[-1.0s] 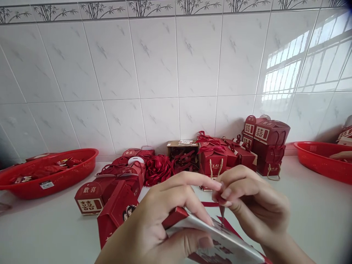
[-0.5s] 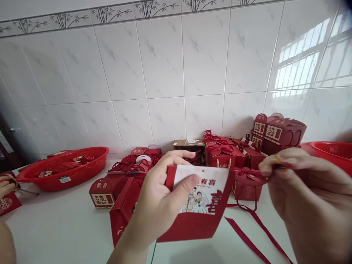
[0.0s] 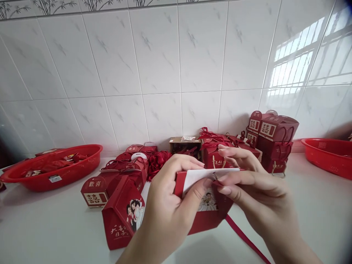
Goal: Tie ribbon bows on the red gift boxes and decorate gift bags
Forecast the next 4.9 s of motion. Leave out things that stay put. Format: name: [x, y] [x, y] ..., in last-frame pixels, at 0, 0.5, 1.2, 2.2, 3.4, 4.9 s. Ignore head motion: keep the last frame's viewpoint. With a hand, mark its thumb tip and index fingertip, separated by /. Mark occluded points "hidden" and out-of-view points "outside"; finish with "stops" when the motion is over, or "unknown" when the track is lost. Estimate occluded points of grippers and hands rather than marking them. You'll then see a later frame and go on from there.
red gift bag with white illustrated flap: [205, 199] [204, 190] [213, 182] [202, 187] [211, 182] [209, 183]
short red ribbon handle with gold fastener: [217, 188] [213, 192] [216, 185] hidden [193, 191] [194, 210]
left hand: [205, 177]/[205, 177] [204, 177]/[204, 176] [223, 187]/[206, 170] unknown
right hand: [219, 184]/[220, 185] [217, 181]/[219, 178] [219, 175]/[233, 173] [207, 209]/[215, 207] [208, 203]/[222, 195] [212, 206]/[225, 202]

